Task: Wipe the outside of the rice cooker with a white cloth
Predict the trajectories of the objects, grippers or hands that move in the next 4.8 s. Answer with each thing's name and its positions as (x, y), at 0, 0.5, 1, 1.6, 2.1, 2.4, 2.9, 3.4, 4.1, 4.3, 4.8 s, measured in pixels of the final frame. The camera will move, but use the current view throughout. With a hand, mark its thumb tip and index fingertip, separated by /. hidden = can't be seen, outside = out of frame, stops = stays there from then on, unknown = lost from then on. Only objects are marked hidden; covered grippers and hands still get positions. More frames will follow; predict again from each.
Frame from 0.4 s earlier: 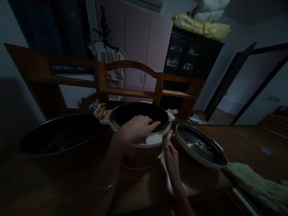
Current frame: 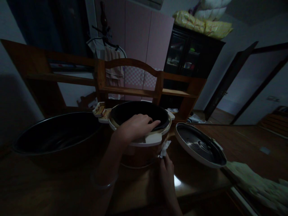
white cloth: (165, 149) (158, 160) (147, 170) (125, 181) (146, 168) (157, 162) (150, 167) (148, 168) (147, 170) (146, 170) (130, 180)
right hand: (161, 156)/(160, 147) (157, 170)/(159, 160) (147, 184)/(149, 170) (130, 196)/(128, 178) unknown

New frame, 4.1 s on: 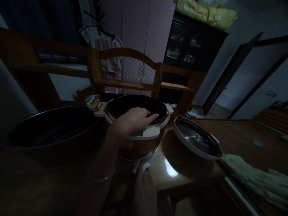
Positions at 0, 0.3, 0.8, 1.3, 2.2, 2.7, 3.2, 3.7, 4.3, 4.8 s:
white cloth: (144, 162) (144, 163) (129, 171) (158, 172) (162, 164) (156, 166) (178, 145) (171, 128) (171, 125) (165, 136)
right hand: (141, 183)/(140, 156) (133, 182)/(135, 161) (127, 190)/(129, 163) (172, 171)/(159, 169) (170, 170)/(163, 162) (167, 162)/(156, 156) (177, 153)/(178, 146) (168, 133)/(166, 127) (170, 126)/(163, 125) (165, 135)/(159, 139)

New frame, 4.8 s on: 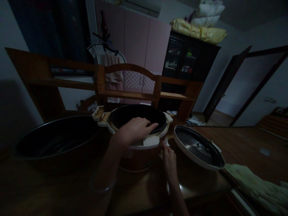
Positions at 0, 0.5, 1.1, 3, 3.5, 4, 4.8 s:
white cloth: (165, 145) (169, 139) (169, 136) (164, 150) (169, 140) (168, 144) (165, 151)
right hand: (166, 144)/(159, 148) (168, 144)/(161, 142) (168, 137)/(162, 139) (165, 151)/(161, 150) (166, 150)/(161, 144) (166, 151)/(161, 147) (165, 154)/(159, 156)

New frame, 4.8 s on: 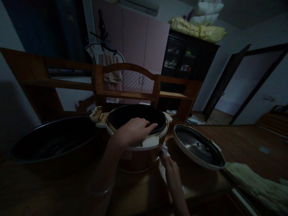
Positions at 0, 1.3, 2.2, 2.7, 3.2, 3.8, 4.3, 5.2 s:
white cloth: (165, 151) (165, 146) (161, 155) (160, 158) (160, 159) (159, 160) (159, 161) (167, 144)
right hand: (165, 154)/(159, 156) (163, 156)/(155, 159) (159, 163)/(152, 166) (158, 166)/(152, 160) (156, 168)/(155, 157) (156, 169)/(155, 157) (156, 169)/(154, 159) (163, 158)/(164, 143)

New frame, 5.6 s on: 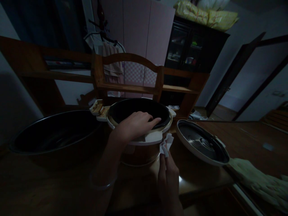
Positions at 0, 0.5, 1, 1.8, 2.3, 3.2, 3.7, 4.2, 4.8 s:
white cloth: (166, 145) (163, 152) (168, 143) (136, 157) (134, 159) (126, 164) (124, 173) (135, 175) (180, 151)
right hand: (163, 157)/(162, 143) (161, 160)/(156, 157) (163, 153)/(162, 144) (133, 171)/(138, 152) (130, 176)/(135, 157) (130, 184)/(128, 163) (130, 188)/(122, 170) (141, 187)/(130, 176) (182, 160)/(175, 160)

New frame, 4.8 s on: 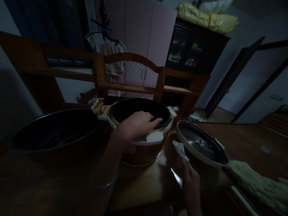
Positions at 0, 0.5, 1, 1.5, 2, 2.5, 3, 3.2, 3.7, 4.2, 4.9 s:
white cloth: (180, 151) (163, 154) (159, 161) (154, 166) (148, 172) (171, 146) (167, 148) (166, 149) (164, 155) (172, 152) (162, 157)
right hand: (182, 161)/(175, 161) (163, 161)/(159, 159) (156, 183)/(158, 169) (152, 190)/(153, 174) (151, 194)/(151, 177) (170, 149)/(165, 151) unknown

